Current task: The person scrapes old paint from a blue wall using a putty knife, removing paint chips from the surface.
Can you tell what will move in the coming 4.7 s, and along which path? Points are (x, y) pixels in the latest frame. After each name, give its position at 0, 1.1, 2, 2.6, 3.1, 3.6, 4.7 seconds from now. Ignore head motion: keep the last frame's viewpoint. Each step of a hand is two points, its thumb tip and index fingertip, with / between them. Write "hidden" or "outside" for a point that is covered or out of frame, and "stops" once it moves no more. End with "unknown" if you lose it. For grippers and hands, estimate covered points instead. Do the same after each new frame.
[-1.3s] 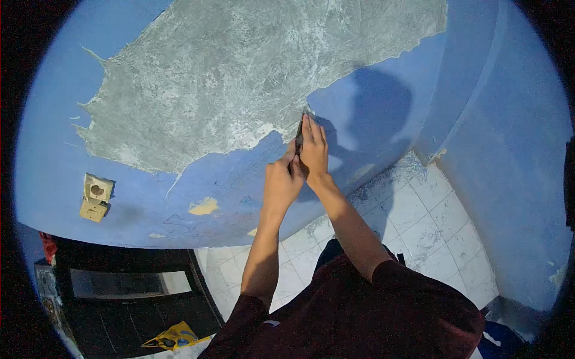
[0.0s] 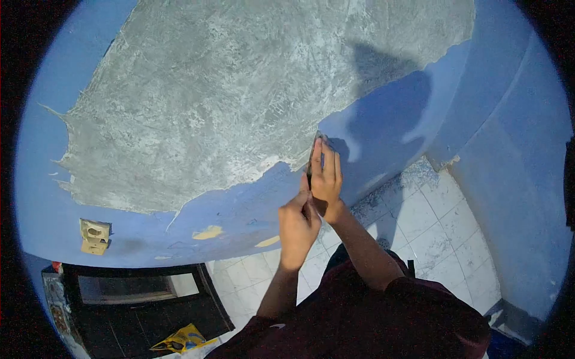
metal putty knife with black handle: (310, 170) (314, 179) (313, 170) (309, 167) (316, 180) (316, 176) (317, 174)
left hand: (310, 196)/(306, 178) (309, 200)/(308, 180) (308, 195)/(307, 178) (300, 197)/(305, 171) (315, 204)/(313, 187) (317, 198)/(314, 182) (312, 200)/(312, 179)

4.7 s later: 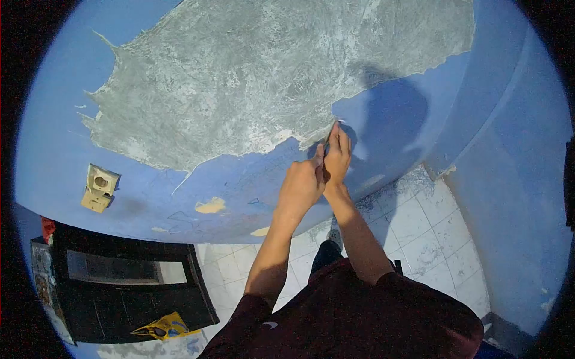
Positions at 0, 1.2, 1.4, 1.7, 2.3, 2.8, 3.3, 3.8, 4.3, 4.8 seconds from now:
metal putty knife with black handle: (325, 149) (319, 143) (321, 143) (322, 138) (322, 143) (324, 138) (322, 137) (320, 142) (321, 135) (323, 125)
left hand: (319, 169)/(321, 151) (315, 162)/(313, 149) (318, 162)/(318, 147) (312, 159)/(314, 141) (321, 168)/(318, 147) (321, 162)/(320, 141) (313, 155)/(316, 144) (317, 162)/(314, 145) (318, 152)/(316, 140) (314, 138)/(313, 128)
right hand: (322, 144)/(336, 123) (321, 138)/(331, 115) (324, 134)/(333, 113) (312, 137)/(331, 118) (323, 136)/(331, 112) (323, 136)/(333, 112) (313, 132)/(333, 114) (324, 130)/(330, 106) (323, 129)/(333, 107) (318, 125)/(336, 103)

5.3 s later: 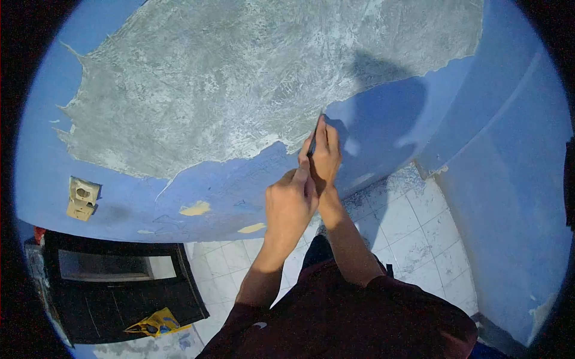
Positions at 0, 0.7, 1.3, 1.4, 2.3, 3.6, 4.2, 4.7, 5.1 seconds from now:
metal putty knife with black handle: (311, 151) (312, 140) (313, 158) (313, 155) (312, 151) (316, 142) (310, 129) (311, 140) (313, 137)
left hand: (308, 176)/(307, 162) (302, 162)/(303, 155) (310, 185)/(309, 175) (312, 183)/(310, 173) (308, 172)/(307, 164) (316, 171)/(314, 150) (294, 156)/(301, 137) (305, 172)/(306, 152) (310, 155)/(307, 149)
right hand: (312, 139)/(324, 117) (317, 127)/(323, 111) (313, 145)/(324, 125) (312, 143)/(323, 123) (316, 139)/(327, 119) (320, 125)/(328, 107) (303, 131)/(331, 105) (310, 134)/(325, 112) (305, 134)/(330, 109)

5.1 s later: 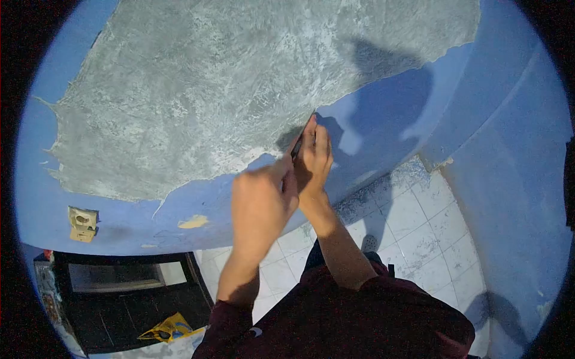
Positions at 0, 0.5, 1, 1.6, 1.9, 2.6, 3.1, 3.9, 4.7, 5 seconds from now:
metal putty knife with black handle: (296, 151) (298, 144) (303, 165) (300, 161) (294, 160) (308, 162) (310, 245) (322, 206) (383, 169) (351, 175)
left hand: (291, 174)/(288, 167) (287, 168)/(285, 159) (300, 195)/(298, 177) (299, 190)/(295, 171) (286, 184)/(287, 168) (290, 190)/(295, 179) (308, 254)/(306, 245) (312, 227)/(313, 218) (379, 165)/(392, 174) (346, 178)/(360, 184)
right hand: (290, 146)/(315, 117) (298, 132)/(312, 117) (308, 145)/(320, 122) (303, 146)/(315, 123) (301, 146)/(313, 122) (309, 167)/(328, 140) (365, 254)/(361, 245) (337, 207)/(341, 193) (368, 143)/(364, 152) (333, 149)/(333, 158)

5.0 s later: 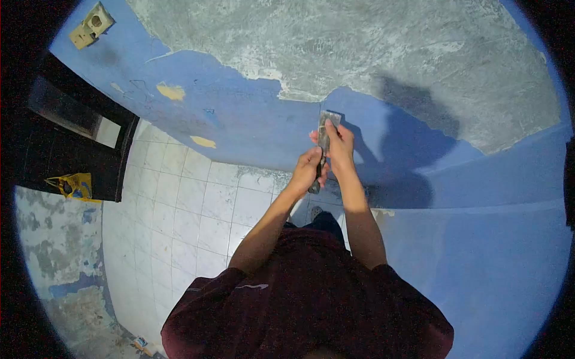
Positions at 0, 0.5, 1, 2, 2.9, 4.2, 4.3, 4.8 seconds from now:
metal putty knife with black handle: (323, 149) (309, 127) (311, 111) (334, 110) (379, 164) (338, 152) (310, 142) (259, 130)
left hand: (318, 147)/(325, 160) (306, 129)/(306, 143) (306, 115)/(303, 124) (331, 116)/(330, 126) (378, 162)/(380, 179) (339, 150)/(339, 157) (306, 146)/(306, 152) (257, 128)/(253, 138)
right hand: (327, 121)/(321, 128) (316, 111)/(308, 113) (342, 210)/(339, 211) (336, 191)/(337, 188) (396, 140)/(387, 141) (365, 129)/(360, 131) (333, 120)/(328, 124) (281, 106)/(280, 115)

